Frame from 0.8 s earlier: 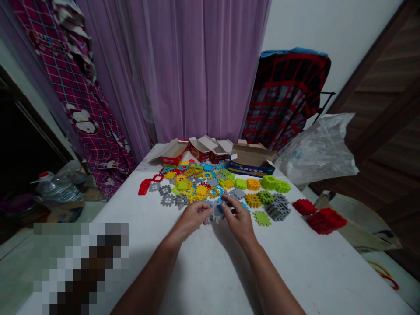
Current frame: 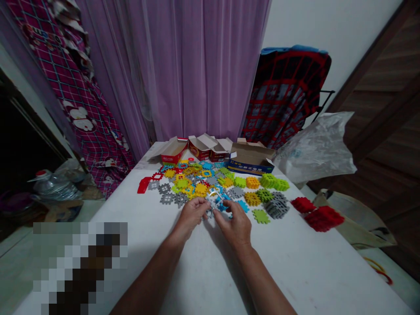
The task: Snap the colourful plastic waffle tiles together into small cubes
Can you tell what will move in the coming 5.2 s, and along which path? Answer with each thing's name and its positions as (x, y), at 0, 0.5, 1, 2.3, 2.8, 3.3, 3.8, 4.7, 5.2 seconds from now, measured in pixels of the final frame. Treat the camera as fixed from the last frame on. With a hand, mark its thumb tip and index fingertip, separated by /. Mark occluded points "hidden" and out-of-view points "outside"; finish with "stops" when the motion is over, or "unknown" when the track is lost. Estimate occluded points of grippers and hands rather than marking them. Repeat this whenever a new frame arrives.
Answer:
grey open-centre waffle tile: (215, 203) (266, 209) (278, 206) stops
grey open-centre waffle tile: (164, 188) (164, 188) (164, 188) (164, 188) (164, 188) (164, 188) (164, 188) (181, 193) (220, 201)
left hand: (212, 201)/(208, 206) (187, 193)/(185, 194) (168, 193)/(167, 189) (169, 195)/(168, 189) (170, 195)/(169, 190) (168, 195)/(168, 191) (163, 191)/(165, 188) (181, 183)/(181, 186) (217, 199)/(214, 198)
right hand: (217, 209)/(222, 203) (259, 204)/(265, 203) (282, 206)/(288, 211) (267, 212)/(261, 206) (262, 206)/(263, 201) (257, 210)/(253, 210) (247, 191)/(243, 192) (244, 194)/(239, 195) (227, 200)/(226, 195)

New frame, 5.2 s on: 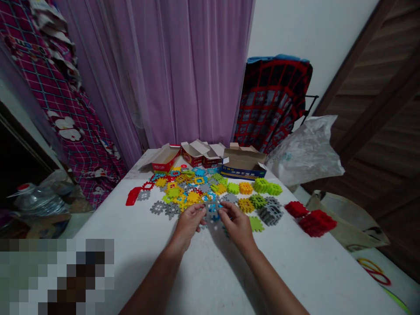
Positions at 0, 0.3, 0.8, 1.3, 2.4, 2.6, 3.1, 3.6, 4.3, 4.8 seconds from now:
grey open-centre waffle tile: (211, 211) (209, 211) (212, 213) (214, 222) (290, 229) (289, 230) (290, 224) (290, 223) (286, 223) (286, 223)
left hand: (208, 209)/(205, 208) (204, 208)/(203, 206) (207, 212)/(206, 204) (208, 214)/(209, 212) (184, 203)/(186, 202) (183, 204)/(185, 203) (184, 205)/(185, 202) (185, 206)/(185, 202) (160, 202)/(160, 201) (172, 215)/(174, 207)
right hand: (219, 210)/(218, 205) (215, 215)/(215, 207) (217, 214)/(218, 216) (221, 225)/(216, 215) (297, 233)/(302, 237) (292, 236)/(297, 237) (289, 231)/(294, 234) (290, 229)/(295, 231) (237, 198)/(236, 199) (229, 200)/(229, 201)

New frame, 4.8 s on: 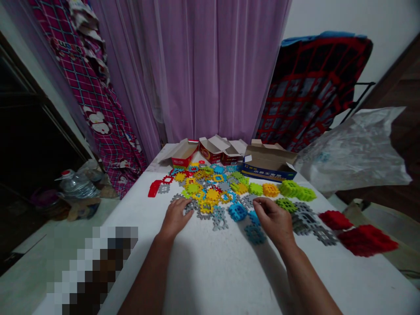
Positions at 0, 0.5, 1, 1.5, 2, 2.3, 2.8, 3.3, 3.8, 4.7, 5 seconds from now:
grey open-centre waffle tile: (190, 206) (201, 214) (206, 212) (220, 218) (221, 225) (253, 226) (325, 235) stops
left hand: (191, 210)/(193, 202) (205, 220)/(206, 216) (207, 202)/(206, 207) (221, 209)/(217, 218) (223, 211)/(219, 221) (204, 200)/(207, 201) (191, 199)/(192, 196) stops
right hand: (255, 202)/(253, 203) (255, 203)/(253, 204) (248, 205)/(245, 206) (232, 226)/(223, 211) (231, 234)/(227, 224) (261, 233)/(261, 227) (329, 244)/(338, 247) (327, 241)/(334, 242) stops

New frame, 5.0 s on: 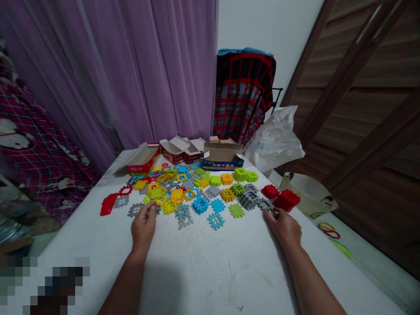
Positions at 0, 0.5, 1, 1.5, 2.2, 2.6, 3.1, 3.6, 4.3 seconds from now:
pile of mixed-colour waffle tiles: (169, 186) (169, 186) (169, 186) (166, 194) (171, 207) (174, 207) (168, 208) (166, 209) (164, 204)
left hand: (154, 207)/(155, 203) (153, 208)/(155, 204) (142, 196)/(144, 191) (139, 183)/(131, 180) (151, 193)/(147, 187) (168, 174)/(162, 170) (161, 184)/(157, 182) (158, 190)/(154, 184) (165, 214)/(163, 204)
right hand: (267, 211)/(273, 211) (273, 210)/(274, 209) (233, 195)/(231, 192) (167, 169)/(165, 166) (164, 178)/(164, 176) (186, 166)/(193, 166) (188, 169)/(192, 169) (180, 176)/(184, 175) (190, 175)/(187, 176)

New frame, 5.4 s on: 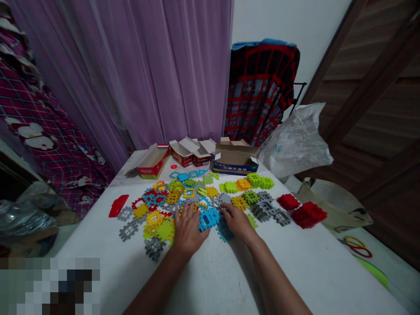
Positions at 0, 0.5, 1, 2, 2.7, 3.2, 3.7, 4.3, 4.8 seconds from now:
left hand: (207, 227)/(200, 212) (206, 226)/(200, 211) (214, 220)/(208, 208) (203, 228)/(204, 224) (194, 224)/(195, 221) (174, 230)/(177, 219) (189, 234)/(193, 226) (202, 238)/(207, 230) (198, 235)/(202, 229)
right hand: (224, 210)/(218, 205) (228, 208)/(222, 205) (225, 209)/(219, 203) (221, 211)/(216, 205) (219, 230)/(208, 203) (214, 228)/(202, 207) (240, 220)/(233, 215) (233, 237)/(228, 231) (228, 241)/(231, 230)

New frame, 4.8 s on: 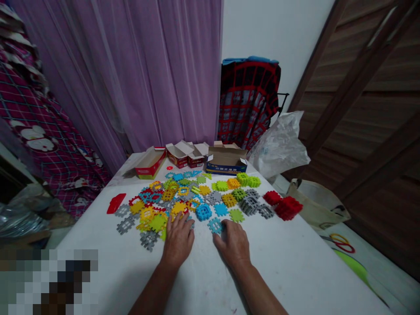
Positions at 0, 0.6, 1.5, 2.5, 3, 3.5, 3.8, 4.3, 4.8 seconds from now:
solid yellow waffle tile: (179, 208) (179, 208) (179, 208) (186, 206) (204, 218) (205, 221) (202, 221) (174, 215) (172, 214)
left hand: (190, 228)/(195, 223) (186, 227)/(189, 218) (182, 226)/(183, 218) (184, 215)/(181, 202) (199, 228)/(197, 211) (198, 220)/(198, 221) (194, 217)/(193, 221) (166, 214)/(168, 212) (164, 213)/(165, 207)
right hand: (218, 233)/(221, 224) (218, 235)/(220, 230) (222, 232)/(221, 229) (226, 231)/(223, 227) (210, 221)/(209, 217) (210, 220)/(210, 217) (211, 221)/(209, 218) (232, 209)/(229, 207) (236, 184)/(232, 184)

